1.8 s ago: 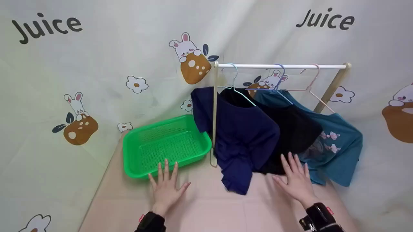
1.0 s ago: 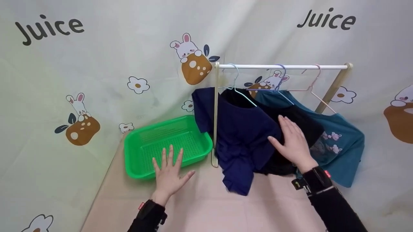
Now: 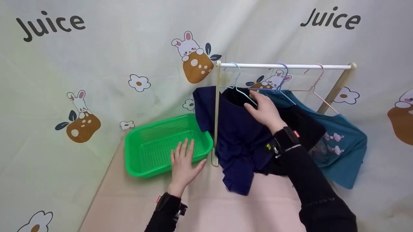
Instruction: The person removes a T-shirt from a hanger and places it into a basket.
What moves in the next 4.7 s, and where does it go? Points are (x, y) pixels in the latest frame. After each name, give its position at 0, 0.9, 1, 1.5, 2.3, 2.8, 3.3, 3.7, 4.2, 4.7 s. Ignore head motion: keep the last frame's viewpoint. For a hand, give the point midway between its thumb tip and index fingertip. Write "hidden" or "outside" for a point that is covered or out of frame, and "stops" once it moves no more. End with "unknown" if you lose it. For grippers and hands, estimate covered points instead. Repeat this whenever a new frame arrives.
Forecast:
navy T-shirt: (241, 132) (241, 124) (243, 126) (249, 143) (245, 161) (246, 162) (245, 158) (240, 156) (241, 165) (241, 176)
light turquoise hanger: (241, 93) (255, 82) (261, 86) (266, 115) (259, 151) (260, 148) (263, 143) (259, 138) (250, 139) (249, 137)
left hand: (197, 151) (209, 147) (210, 147) (213, 149) (219, 151) (221, 155) (209, 150) (191, 147) (199, 156) (206, 171)
right hand: (245, 99) (261, 86) (265, 89) (271, 119) (265, 153) (268, 149) (272, 145) (277, 143) (267, 146) (264, 141)

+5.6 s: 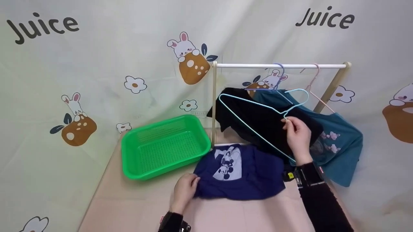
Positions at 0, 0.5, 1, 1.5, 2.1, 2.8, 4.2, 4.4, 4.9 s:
navy T-shirt: (240, 174) (240, 174) (240, 174) (240, 174) (240, 174) (240, 174) (239, 175) (237, 173) (227, 160)
light turquoise hanger: (266, 124) (263, 108) (270, 108) (272, 100) (249, 102) (239, 103) stops
left hand: (196, 179) (194, 177) (193, 177) (194, 177) (200, 178) (215, 177) (217, 186) (213, 178) (201, 140)
right hand: (282, 121) (271, 98) (276, 96) (273, 88) (252, 93) (243, 101) (256, 131) (261, 133) (272, 133)

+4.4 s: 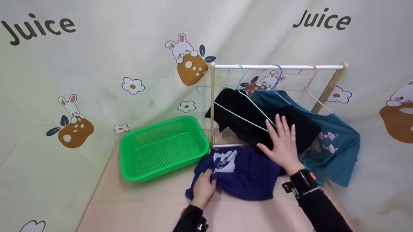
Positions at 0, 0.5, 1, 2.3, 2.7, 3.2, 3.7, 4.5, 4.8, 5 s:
navy T-shirt: (236, 174) (226, 161) (191, 122) (160, 150) (156, 151) stops
black T-shirt: (261, 126) (261, 126) (261, 126) (261, 126) (261, 126) (261, 126) (261, 126) (261, 126) (267, 136) (265, 133)
left hand: (211, 179) (200, 142) (162, 102) (146, 133) (151, 142) (164, 148) (179, 155) (200, 170) (210, 172) (216, 174)
right hand: (260, 134) (271, 133) (277, 131) (281, 125) (280, 117) (278, 108) (275, 100) (271, 93) (274, 91) (278, 90)

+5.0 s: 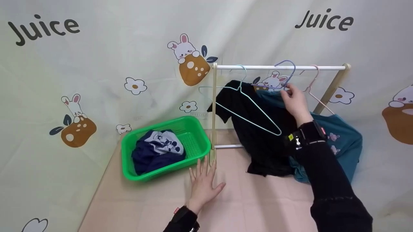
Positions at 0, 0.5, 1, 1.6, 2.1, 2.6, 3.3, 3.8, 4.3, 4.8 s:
black T-shirt: (265, 132) (267, 138) (267, 145) (268, 159) (260, 159) (254, 163) (252, 168) (243, 167) (234, 167) (233, 177)
blue hanger: (279, 89) (283, 107) (281, 125) (279, 146) (262, 162) (255, 168) (258, 160) (253, 153) (242, 147) (240, 145)
left hand: (217, 174) (219, 173) (218, 172) (219, 172) (226, 172) (223, 170) (209, 163) (194, 152) (189, 146) (202, 159)
right hand: (280, 90) (286, 107) (286, 127) (283, 149) (265, 163) (258, 167) (265, 160) (267, 155) (262, 152) (259, 152)

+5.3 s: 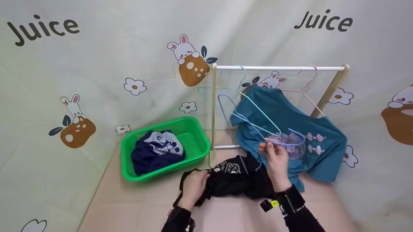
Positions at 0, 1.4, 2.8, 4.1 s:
blue hanger: (244, 132) (290, 116) (276, 97) (275, 99)
left hand: (205, 177) (206, 175) (209, 177) (215, 185)
right hand: (264, 143) (311, 126) (283, 87) (274, 107)

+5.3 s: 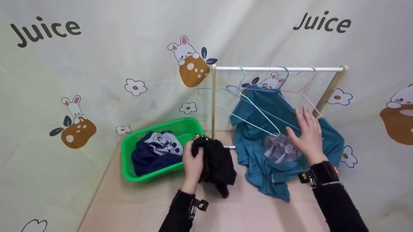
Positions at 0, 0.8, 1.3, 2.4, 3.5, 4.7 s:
black T-shirt: (214, 161) (179, 131) (182, 144) stops
teal T-shirt: (277, 143) (277, 143) (277, 143) (277, 143) (277, 143) (287, 153)
pink hanger: (303, 95) (303, 95) (303, 95) (303, 95) (301, 93) (306, 114)
left hand: (197, 147) (159, 113) (157, 132) (162, 146) (187, 159) (197, 168)

